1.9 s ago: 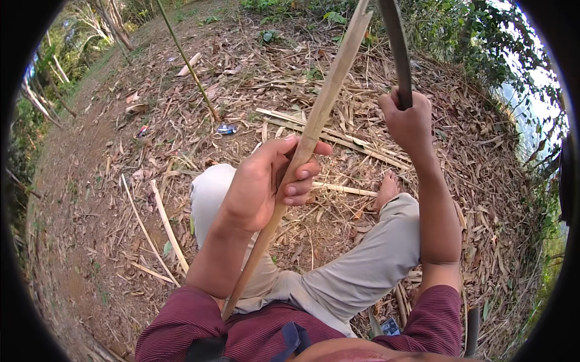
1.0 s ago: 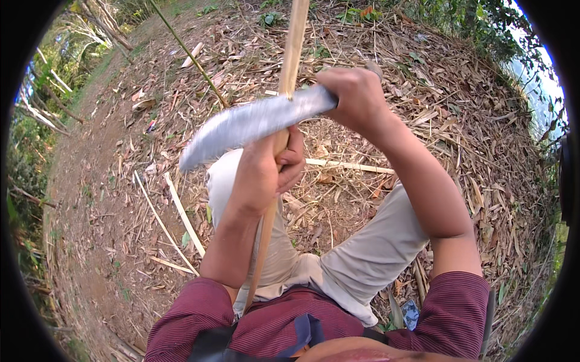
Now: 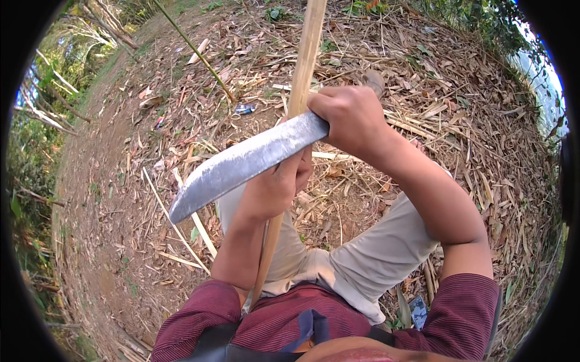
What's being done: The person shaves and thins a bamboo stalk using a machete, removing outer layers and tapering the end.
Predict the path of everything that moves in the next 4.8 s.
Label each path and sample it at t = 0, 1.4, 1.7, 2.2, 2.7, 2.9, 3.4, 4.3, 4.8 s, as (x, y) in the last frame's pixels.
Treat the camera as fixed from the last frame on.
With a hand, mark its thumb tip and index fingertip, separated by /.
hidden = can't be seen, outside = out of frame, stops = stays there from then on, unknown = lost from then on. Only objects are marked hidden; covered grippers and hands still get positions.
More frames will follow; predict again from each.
split bamboo strip: (293, 136) (288, 148) (284, 148) (292, 142) (293, 146) (282, 150) (276, 147) (275, 148) (276, 162)
machete with wooden handle: (276, 145) (378, 27) (424, 46) (371, 132) (361, 123) (359, 132) (360, 127) (381, 11) (254, 144)
left hand: (303, 136)/(310, 157) (288, 146)/(299, 162) (290, 141)/(302, 158) (288, 147)/(302, 165) (294, 151)/(306, 164) (284, 154)/(298, 167) (263, 149)/(292, 164) (260, 142)/(284, 162) (266, 147)/(283, 164)
right hand: (316, 117)/(320, 114) (372, 54)/(375, 61) (408, 69)/(415, 82) (387, 128)/(386, 123) (382, 128)/(379, 129) (380, 131)/(380, 134) (378, 127)/(380, 130) (396, 26)/(373, 55) (286, 163)/(319, 132)

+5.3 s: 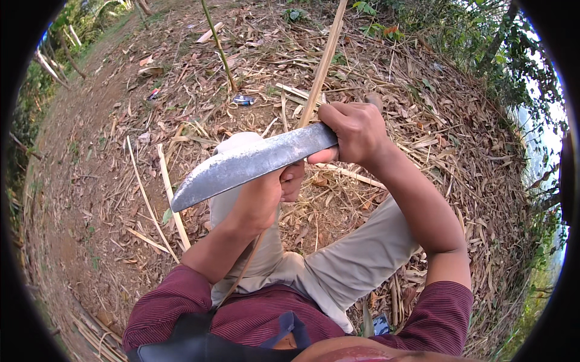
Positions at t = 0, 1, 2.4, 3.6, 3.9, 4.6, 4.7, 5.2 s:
split bamboo strip: (285, 167) (295, 142) (310, 146) (293, 150) (287, 154) (290, 158) (288, 160) (293, 163)
machete with wooden handle: (281, 151) (291, 112) (306, 135) (378, 181) (350, 160) (357, 161) (358, 150) (399, 53)
left hand: (292, 144)/(291, 170) (289, 125)/(305, 160) (317, 127)/(329, 137) (328, 105)/(317, 148) (317, 104)/(307, 145) (300, 130)/(320, 138) (297, 130)/(320, 135) (296, 149)/(314, 152)
right hand: (305, 166)/(334, 125) (319, 141)/(350, 131) (326, 158)/(362, 136) (382, 183)/(383, 185) (359, 165)/(370, 171) (366, 164)/(376, 162) (369, 151)/(377, 150) (391, 77)/(388, 76)

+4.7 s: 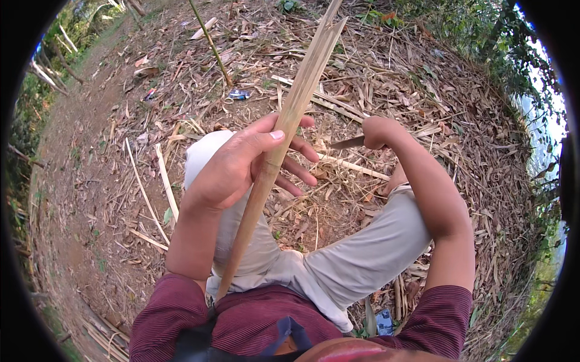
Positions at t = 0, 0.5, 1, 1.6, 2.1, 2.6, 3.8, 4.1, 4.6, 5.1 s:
split bamboo strip: (272, 160) (278, 163) (271, 157) (272, 143) (275, 143) (295, 165) (281, 136) (316, 156) (296, 143) (278, 150)
machete with wooden handle: (356, 142) (394, 38) (267, 123) (263, 160) (257, 161) (432, 41) (271, 146) (435, 59) (273, 139) (272, 142)
left hand: (278, 128)/(306, 132) (279, 149)/(301, 150) (277, 138)/(296, 142) (297, 167)/(278, 142) (297, 166)/(283, 146) (294, 164)/(294, 170) (291, 153)/(290, 155) (318, 160)/(325, 178) (293, 125)/(297, 161) (283, 130)/(285, 161)
right hand: (367, 143)/(376, 141) (386, 64)/(383, 63) (326, 139)/(330, 115) (311, 140)/(315, 127) (312, 143)/(319, 138) (409, 58)/(409, 78) (324, 126)/(328, 118) (416, 75)/(418, 95) (333, 132)/(343, 126) (323, 125)/(329, 115)

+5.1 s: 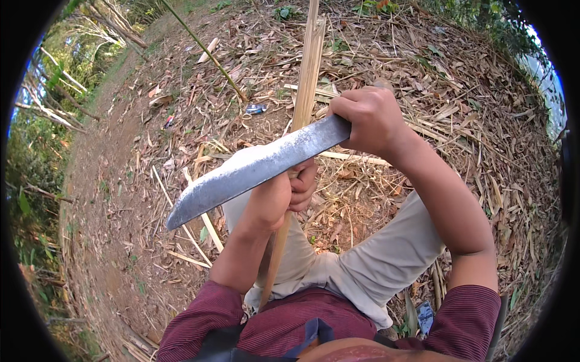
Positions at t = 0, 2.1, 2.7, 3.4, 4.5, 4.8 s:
split bamboo strip: (295, 158) (312, 149) (316, 157) (291, 167) (308, 165) (307, 166)
machete with wooden handle: (290, 151) (280, 119) (319, 44) (286, 111) (284, 154) (274, 161)
left hand: (297, 138)/(304, 167) (299, 121)/(315, 126) (303, 130)/(329, 137) (293, 126)/(309, 147) (300, 144)/(313, 173) (312, 154)/(324, 170)
right hand: (337, 127)/(339, 116) (347, 124)/(352, 118) (367, 81)/(380, 86) (346, 103)/(346, 93) (339, 140)/(344, 132) (334, 146)/(338, 137)

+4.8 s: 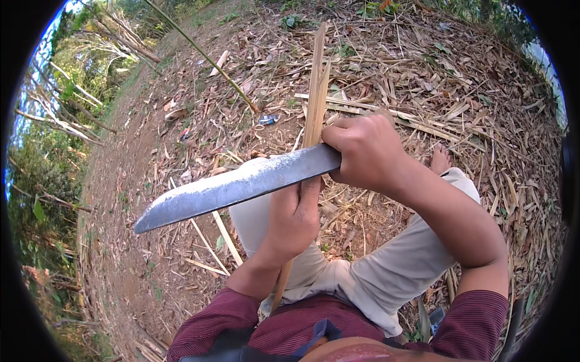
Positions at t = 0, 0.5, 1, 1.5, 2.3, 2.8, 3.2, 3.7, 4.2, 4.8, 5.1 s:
split bamboo strip: (306, 176) (292, 186) (290, 188) (312, 184) (303, 190) (298, 188) (293, 186) (292, 190) (293, 190) (293, 184) (291, 186)
machete with wooden handle: (276, 173) (290, 144) (434, 29) (288, 123) (431, 26) (327, 41) (354, 45) (346, 52) (346, 53) (359, 43) (300, 82)
left hand: (310, 164)/(324, 179) (296, 154)/(308, 162) (273, 149)/(305, 180) (316, 132)/(340, 145) (310, 172)/(317, 184) (290, 146)/(324, 175) (285, 141)/(317, 170) (296, 147)/(320, 163) (294, 149)/(321, 168) (289, 158)/(314, 173) (292, 158)/(310, 175)
right hand: (334, 155)/(337, 146) (339, 119)/(340, 111) (414, 49)/(422, 68) (347, 115)/(358, 108) (417, 48)/(422, 61) (343, 82)/(359, 100) (331, 91)/(341, 95) (328, 98)/(338, 104) (328, 98)/(337, 105) (336, 72)/(350, 100) (323, 107)/(360, 102)

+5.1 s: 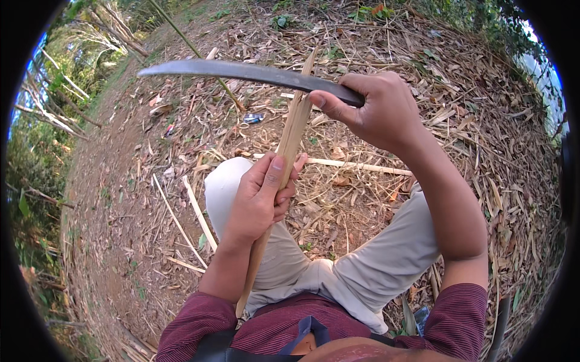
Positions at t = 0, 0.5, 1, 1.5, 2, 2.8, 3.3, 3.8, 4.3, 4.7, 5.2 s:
split bamboo strip: (277, 183) (281, 189) (279, 185) (285, 187) (289, 186) (288, 189) (279, 194) (281, 190) (290, 178) (300, 172) (294, 176)
machete with wooden handle: (290, 80) (286, 107) (335, 44) (332, 57) (346, 56) (343, 57) (334, 54) (326, 66) (358, 52) (374, 43) (373, 44)
left hand: (278, 155)/(296, 172) (286, 168)/(295, 182) (277, 160)/(295, 174) (279, 161)/(302, 174) (286, 168)/(308, 170) (284, 168)/(292, 167) (297, 67)/(310, 78) (300, 75)/(313, 87) (284, 102)/(306, 120) (319, 128)/(316, 125) (321, 127)/(308, 128)
right hand: (312, 105)/(349, 102) (318, 119)/(353, 104) (349, 70)/(371, 103) (314, 98)/(327, 103) (325, 87)/(336, 95) (325, 86)/(339, 98) (315, 89)/(334, 105) (309, 97)/(323, 113) (330, 69)/(336, 84) (346, 53)/(359, 70) (345, 53)/(356, 67)

